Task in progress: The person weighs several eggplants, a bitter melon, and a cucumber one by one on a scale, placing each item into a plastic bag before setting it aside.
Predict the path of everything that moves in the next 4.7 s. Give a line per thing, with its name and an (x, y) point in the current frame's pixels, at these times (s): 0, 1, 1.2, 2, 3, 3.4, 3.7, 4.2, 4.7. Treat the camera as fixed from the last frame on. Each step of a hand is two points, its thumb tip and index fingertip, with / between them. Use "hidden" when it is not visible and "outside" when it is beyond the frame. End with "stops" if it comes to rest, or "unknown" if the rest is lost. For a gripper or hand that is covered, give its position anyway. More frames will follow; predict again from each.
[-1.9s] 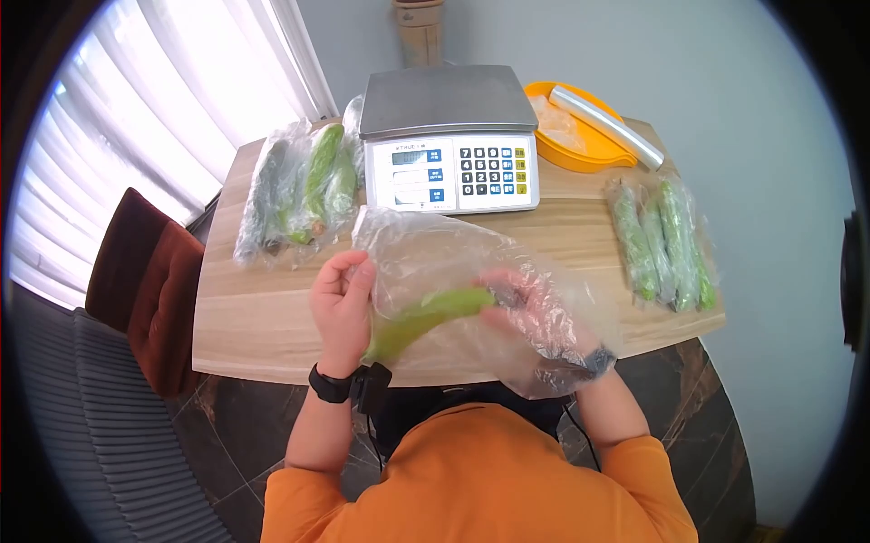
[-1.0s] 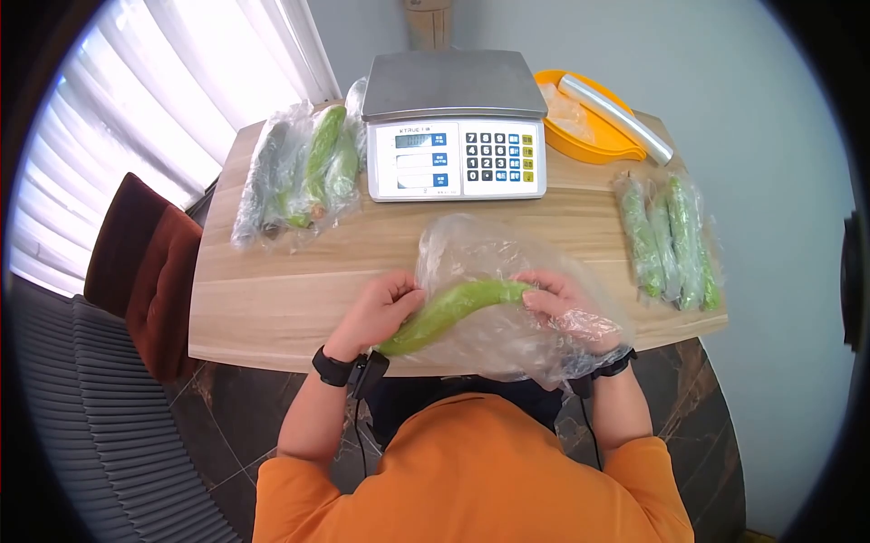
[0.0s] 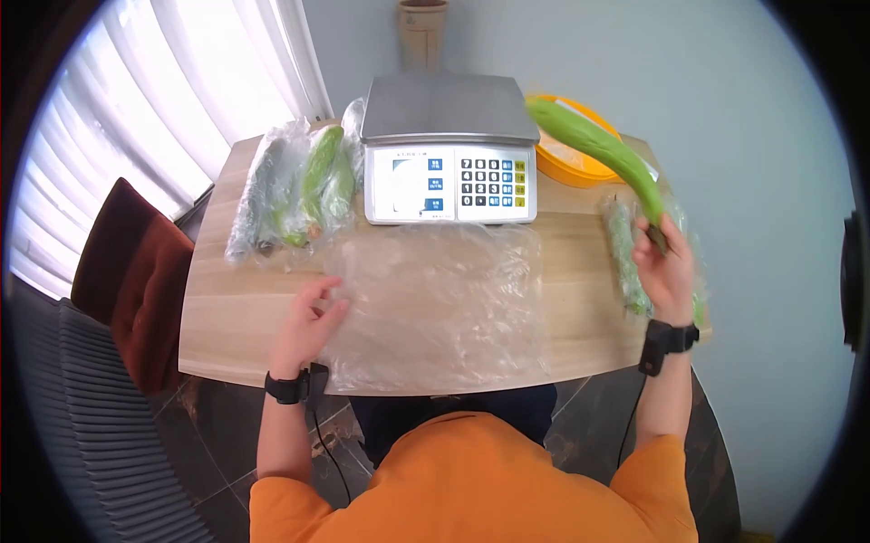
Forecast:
long light-green eggplant: (605, 149) (461, 88) (465, 90) (465, 90) (465, 90) (459, 87) (461, 89) (521, 132) (628, 300)
left hand: (342, 305)/(337, 281) (314, 282)/(326, 269) unknown
right hand: (665, 216)/(651, 209) (512, 111)/(522, 103) (556, 125)/(552, 128) (569, 212)/(564, 212) (571, 186)/(567, 188) (501, 92)/(507, 80) (475, 103)/(482, 87) (531, 161)/(537, 143) (632, 323)/(635, 301)

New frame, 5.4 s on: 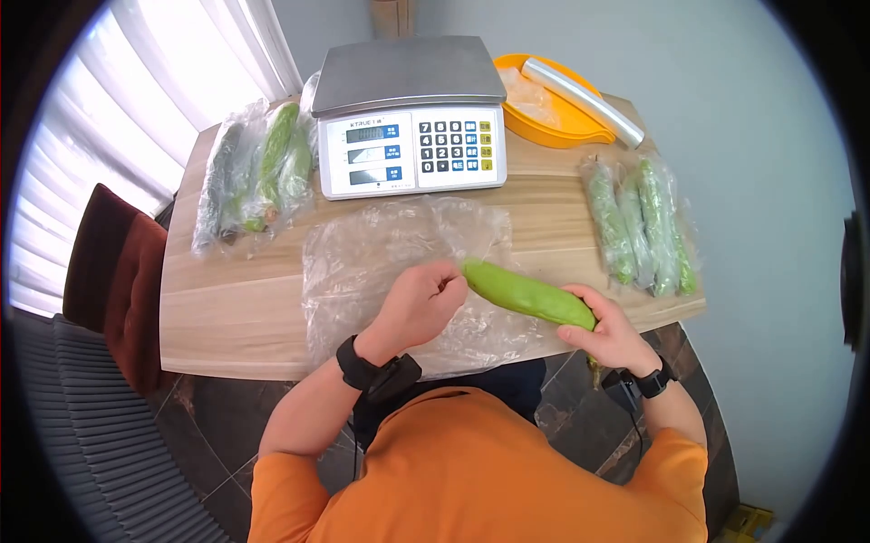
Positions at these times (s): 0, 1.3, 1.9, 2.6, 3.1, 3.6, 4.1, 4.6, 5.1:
long light-green eggplant: (540, 300) (498, 287) (459, 286) (453, 279) (410, 253) (398, 247) (405, 249) (334, 276) (279, 281)
clear plastic bag: (415, 282) (455, 307) (483, 307) (492, 316) (468, 309) (479, 312) (483, 300) (436, 307) (387, 310)
left hand: (458, 283)/(457, 297) (572, 338)/(560, 356) (610, 372)/(597, 388) (377, 364)/(379, 390) (423, 361)/(434, 378) (441, 398)/(436, 411) (390, 269)/(375, 251) (334, 299)/(331, 278) (283, 309)/(268, 277)
right hand: (562, 332)/(561, 292) (538, 329)/(526, 302) (501, 312)/(465, 322) (457, 330)/(448, 349) (390, 309)/(381, 309) (388, 303)/(381, 294) (497, 353)/(480, 327) (573, 292)/(580, 276) (489, 326)/(481, 295)

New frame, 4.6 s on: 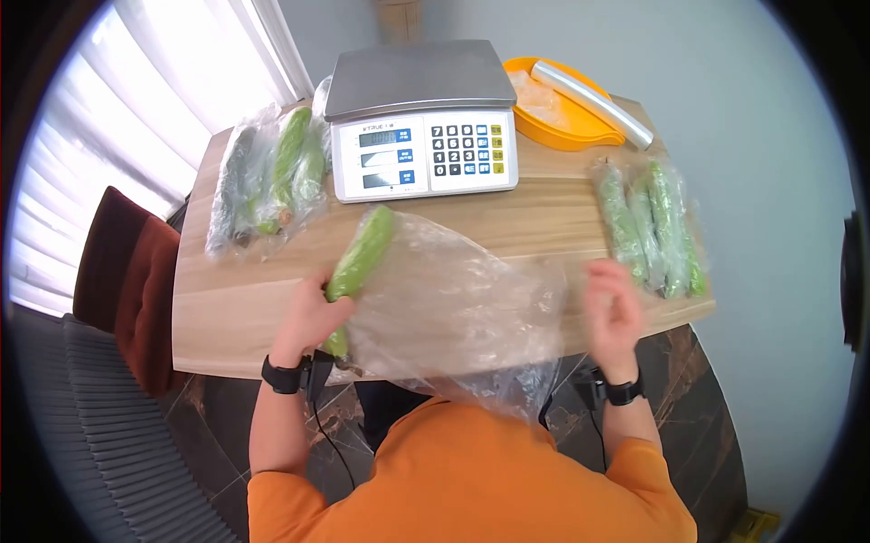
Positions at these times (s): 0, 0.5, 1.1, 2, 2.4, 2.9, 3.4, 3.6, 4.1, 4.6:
long light-green eggplant: (348, 278) (293, 284) (366, 297) (336, 275) (370, 297) (338, 278) (349, 280) (366, 282) (349, 291) (372, 291)
clear plastic bag: (449, 310) (400, 313) (432, 313) (407, 304) (424, 310) (415, 300) (414, 299) (422, 299) (416, 298) (430, 299)
left hand: (348, 300)/(345, 281) (297, 310)/(283, 278) (357, 327)/(344, 300) (341, 302)/(320, 267) (374, 327)/(351, 285) (345, 302)/(324, 269) (359, 315)/(330, 251) (366, 319)/(347, 248) (339, 312)/(364, 304) (377, 315)/(390, 304)
right hand: (584, 294)/(590, 278) (501, 327)/(493, 297) (503, 324)/(498, 299) (483, 336)/(477, 311) (487, 334)/(481, 311) (505, 313)/(505, 306) (485, 347)/(477, 315) (486, 347)/(478, 317) (493, 333)/(489, 316) (496, 338)/(490, 315)

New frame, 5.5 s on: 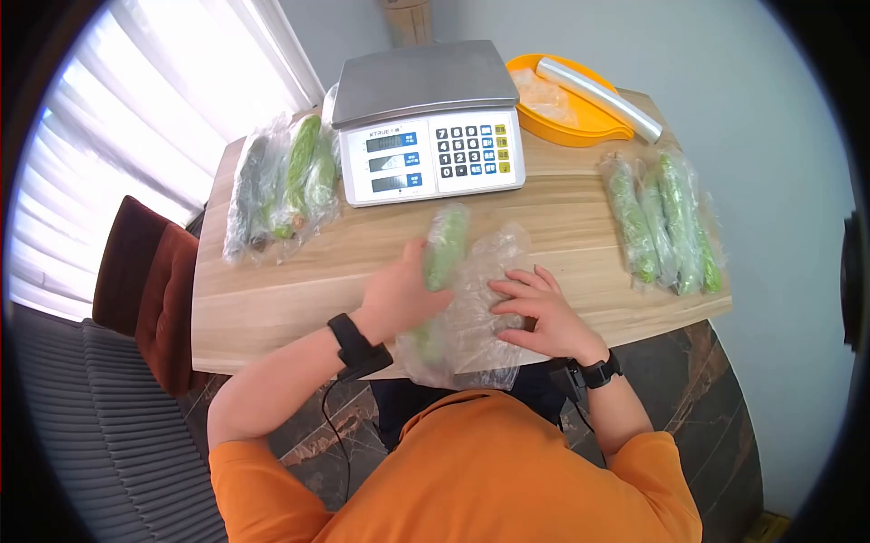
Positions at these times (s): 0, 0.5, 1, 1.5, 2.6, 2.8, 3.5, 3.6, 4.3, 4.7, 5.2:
long light-green eggplant: (436, 281) (467, 290) (458, 268) (535, 255) (642, 207) stops
clear plastic bag: (461, 300) (480, 307) (491, 295) (538, 267) (649, 211) stops
dark-green ridged gourd: (250, 186) (250, 186) (250, 186) (250, 186) (250, 186) (250, 186) (250, 186) (250, 178) (246, 179) (375, 234) (374, 237)
clear plastic bag: (257, 182) (257, 182) (257, 182) (257, 182) (257, 182) (257, 182) (257, 182) (258, 171) (256, 175) (401, 193) (430, 199)
left hand: (444, 292)/(421, 241) (472, 300)/(458, 274) (471, 283)/(487, 248) (509, 297)/(523, 264) (418, 254)/(433, 247) (392, 234)/(401, 224) (239, 194)/(233, 176) (236, 195)/(228, 176) (266, 209)/(267, 182) (405, 285)/(419, 253) (378, 247)/(401, 233)
right hand: (506, 336)/(500, 314) (507, 333)/(501, 310) (560, 289)/(525, 276) (536, 298)/(550, 246) (499, 248)/(492, 240) (445, 273)/(431, 266) (428, 275)/(406, 266) (428, 275)/(407, 267) (430, 273)/(407, 263) (471, 195)/(442, 179) (514, 172)/(510, 178)

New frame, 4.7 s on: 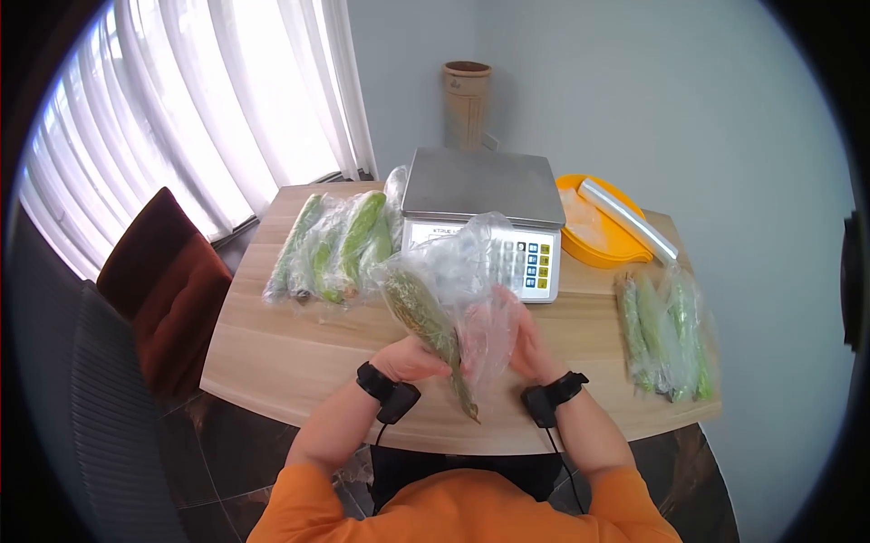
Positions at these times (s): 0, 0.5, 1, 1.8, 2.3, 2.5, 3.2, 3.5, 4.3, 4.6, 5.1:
dark-green ridged gourd: (427, 323) (425, 326) (422, 320) (419, 323) (423, 328) (432, 339) (443, 365) (452, 383) (462, 394) (466, 392) (453, 383)
clear plastic bag: (455, 292) (479, 302) (475, 292) (489, 308) (494, 327) (497, 341) (491, 382) (490, 394) (497, 399) (498, 388) (487, 384)
left hand: (451, 374)/(467, 349) (436, 338)/(453, 329) (428, 328)/(444, 304) (412, 300)/(435, 287) (422, 314)/(445, 301) (434, 323)/(454, 310) (456, 343)/(472, 335) (469, 362)/(480, 358) (452, 326)/(451, 331) (439, 314)/(442, 319) (433, 311)/(438, 316)
right hand: (522, 310)/(494, 288) (557, 294)/(552, 298) (571, 286)/(570, 285) (616, 279)/(604, 277) (540, 331)/(525, 318) (520, 357)/(505, 334) (486, 352)/(477, 329) (480, 348)/(471, 322) (480, 348)/(472, 324) (491, 338)/(484, 322) (492, 353)/(476, 325)

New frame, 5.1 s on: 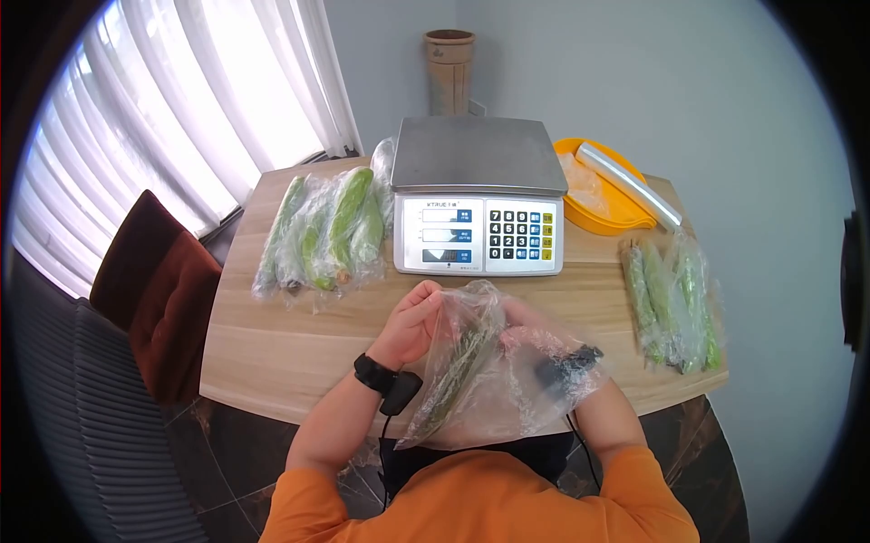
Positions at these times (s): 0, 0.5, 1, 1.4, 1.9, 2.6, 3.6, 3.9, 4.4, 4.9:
dark-green ridged gourd: (459, 367) (458, 374) (458, 369) (469, 361) (474, 355) (497, 359) (614, 216) (512, 153) (463, 145) (463, 146)
clear plastic bag: (495, 365) (496, 372) (493, 366) (495, 359) (491, 347) (502, 344) (517, 363) (505, 365) (489, 366) (493, 366)
left hand: (433, 293)/(439, 298) (455, 305)/(454, 281) (475, 325)/(475, 316) (455, 306)/(457, 306) (431, 285)/(436, 289) (435, 291)/(445, 287) (463, 328)/(467, 337) stops
right hand: (499, 334)/(480, 304) (487, 318)/(476, 317) (492, 301)/(484, 312) (504, 295)/(494, 305) (503, 345)/(489, 306) (524, 360)/(511, 318) (639, 257)/(659, 227) (538, 182)/(554, 155) (484, 166)/(503, 139) (498, 153)/(518, 128)

